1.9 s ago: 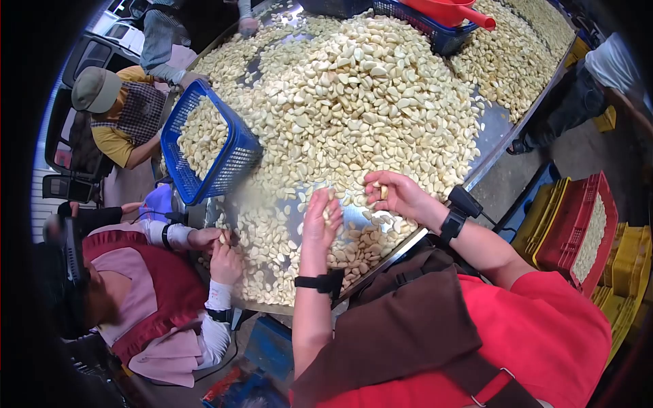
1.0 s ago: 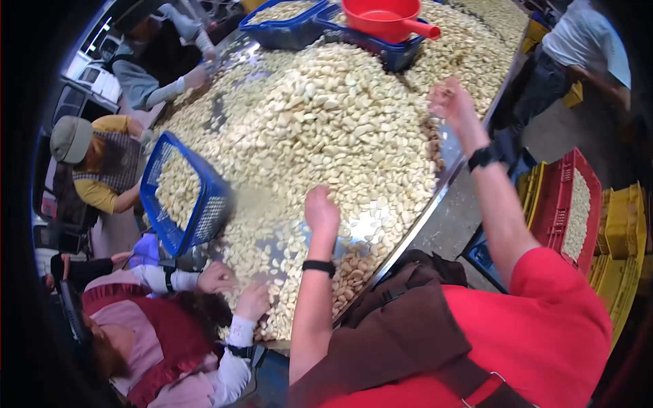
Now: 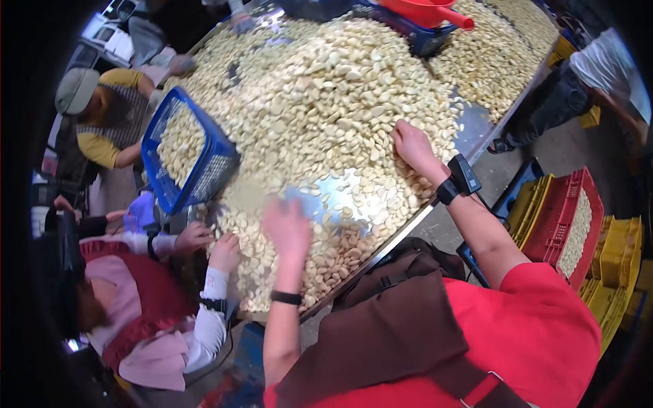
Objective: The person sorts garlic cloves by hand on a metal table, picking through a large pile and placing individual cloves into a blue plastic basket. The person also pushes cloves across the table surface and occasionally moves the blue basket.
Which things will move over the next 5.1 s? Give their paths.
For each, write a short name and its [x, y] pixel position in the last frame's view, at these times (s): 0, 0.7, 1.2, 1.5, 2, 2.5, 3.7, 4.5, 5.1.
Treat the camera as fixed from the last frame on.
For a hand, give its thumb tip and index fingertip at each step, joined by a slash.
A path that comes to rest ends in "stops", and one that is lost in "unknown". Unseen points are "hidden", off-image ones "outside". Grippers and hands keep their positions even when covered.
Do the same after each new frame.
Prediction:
peeled garlic clove: hidden hidden hidden hidden hidden [324, 171] outside hidden hidden
left hand: [306, 214]/[299, 205] [348, 216]/[339, 208] [354, 231]/[341, 241] [306, 212]/[305, 206] [294, 215]/[293, 209] [297, 203]/[296, 194] [392, 221]/[390, 213] [264, 256]/[243, 232] [271, 285]/[266, 283]
right hand: [395, 132]/[399, 133] [345, 202]/[339, 197] [409, 188]/[409, 197] [418, 172]/[419, 161] [325, 189]/[326, 189] [328, 172]/[320, 173] outside [446, 157]/[443, 152] [341, 180]/[341, 171]

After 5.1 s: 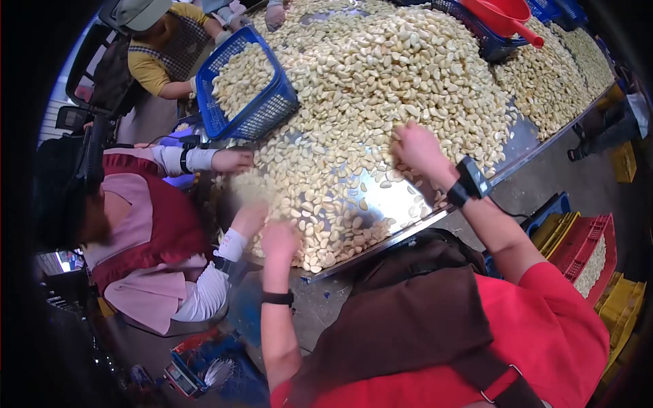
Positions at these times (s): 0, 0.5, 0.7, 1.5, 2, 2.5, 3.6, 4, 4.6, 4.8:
handful of garlic cloves: hidden hidden hidden hidden hidden [401, 156] [495, 137] [494, 137] hidden hidden
left hand: [298, 233]/[293, 230] [314, 169]/[313, 166] [337, 174]/[336, 170] [316, 150]/[313, 146] [306, 163]/[305, 153] [337, 178]/[334, 172] [396, 136]/[394, 125] [348, 148]/[346, 147] [302, 173]/[305, 166] [377, 190]/[385, 190]
right hand: [398, 145]/[399, 137] [404, 134]/[404, 130] [403, 145]/[402, 140] [388, 187]/[386, 183] [403, 107]/[403, 105] [404, 154]/[404, 151] [497, 120]/[489, 120] [493, 122]/[488, 127] [415, 144]/[413, 144] [414, 140]/[413, 138]

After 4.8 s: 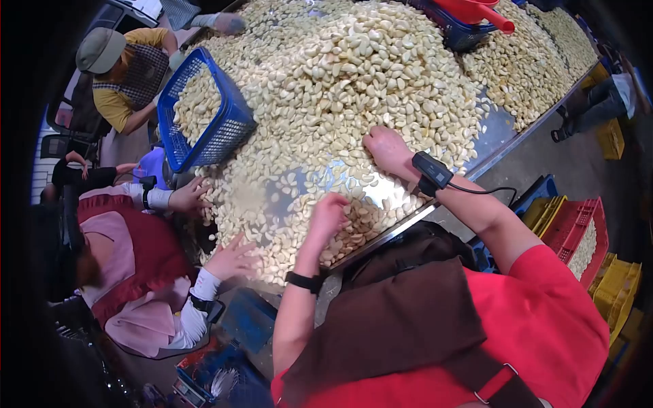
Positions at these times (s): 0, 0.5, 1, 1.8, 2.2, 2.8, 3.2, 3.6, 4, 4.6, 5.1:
handful of garlic cloves: hidden hidden hidden hidden [367, 167] [316, 199] [322, 176] [416, 163] hidden hidden hidden
left hand: [337, 207]/[346, 205] [366, 200]/[356, 192] [314, 192]/[306, 183] [299, 199]/[285, 189] [375, 167]/[369, 157] [309, 184]/[312, 183] [324, 177]/[317, 177] [412, 174]/[418, 157] [310, 225]/[304, 219] [304, 210]/[298, 187] [306, 250]/[301, 245]
right hand: [373, 150]/[372, 147] [415, 128]/[408, 125] [377, 172]/[374, 168] [390, 169]/[390, 162] [383, 164]/[384, 160] [393, 182]/[375, 162] [376, 181]/[369, 179] [417, 137]/[405, 138] [551, 80]/[542, 87] [367, 216]/[353, 190] [386, 164]/[386, 160]

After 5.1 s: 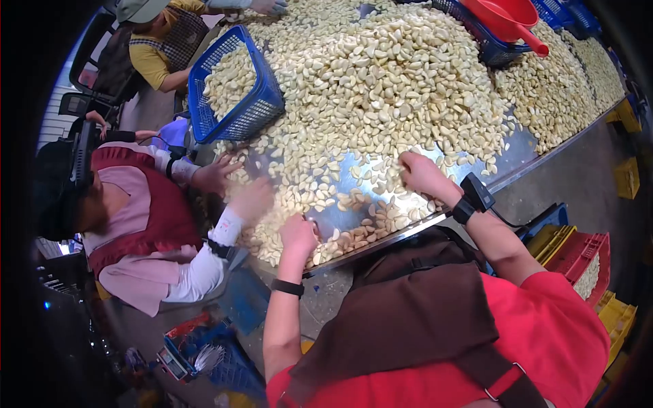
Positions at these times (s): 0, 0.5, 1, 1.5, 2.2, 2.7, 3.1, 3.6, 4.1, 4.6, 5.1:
handful of garlic cloves: hidden hidden [347, 193] [367, 209] [322, 205] [297, 204] [303, 194] [296, 198] [341, 216] [352, 204] [326, 242]
left hand: [317, 238]/[313, 232] [329, 165]/[328, 158] [343, 195]/[343, 188] [372, 210]/[367, 199] [305, 209]/[304, 208] [300, 205]/[295, 205] [307, 198]/[304, 193] [295, 185]/[300, 189] [344, 218]/[340, 218] [345, 200]/[350, 205] [328, 306]/[326, 307]
right hand: [408, 165]/[409, 161] [418, 195]/[420, 201] [412, 220]/[420, 218] [388, 201]/[402, 200] [461, 215]/[462, 210] [324, 197]/[320, 195] [363, 184]/[362, 182] [414, 209]/[418, 214] [423, 208]/[431, 197] [354, 186]/[355, 199] [343, 182]/[341, 178]

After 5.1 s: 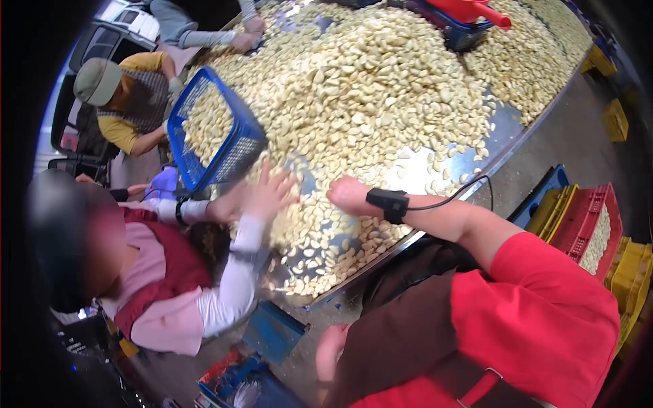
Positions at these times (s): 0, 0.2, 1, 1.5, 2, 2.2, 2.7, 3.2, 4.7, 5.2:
handful of garlic cloves: [337, 264] [330, 282] hidden hidden hidden hidden hidden hidden hidden hidden
handful of garlic cloves: hidden hidden hidden hidden [309, 194] [317, 199] hidden hidden [353, 211] [317, 227]
left hand: [353, 323]/[352, 325] [322, 258]/[335, 252] [309, 159]/[309, 159] [312, 168]/[310, 169] [299, 185]/[305, 184] [308, 186]/[311, 183] [284, 203]/[272, 205] [294, 212]/[294, 214] [357, 217]/[354, 215] [312, 224]/[312, 213]
right hand: [341, 200]/[338, 197] [339, 193]/[335, 190] [395, 185]/[388, 176] [414, 139]/[415, 141] [398, 164]/[396, 164] [406, 117]/[399, 100] [387, 179]/[378, 176] [394, 178]/[385, 181] [348, 191]/[344, 189] [365, 183]/[354, 186]

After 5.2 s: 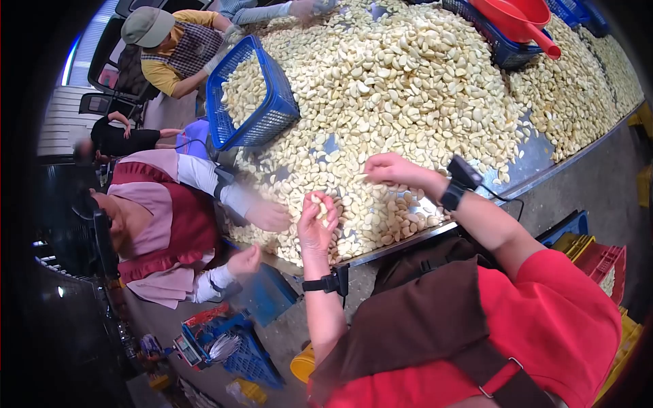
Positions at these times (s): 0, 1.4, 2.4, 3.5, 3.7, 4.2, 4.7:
handful of garlic cloves: [320, 209] [410, 172] hidden hidden hidden hidden hidden
left hand: [316, 205]/[319, 195] [396, 180]/[391, 174] [318, 194]/[304, 176] [386, 189]/[382, 181] [418, 181]/[424, 153] [408, 189]/[395, 174] [434, 171]/[429, 172]
right hand: [377, 179]/[366, 179] [412, 157]/[399, 162] [392, 244]/[379, 221] [518, 124]/[510, 118] [459, 151]/[459, 145] [418, 164]/[422, 164] [435, 163]/[444, 174]

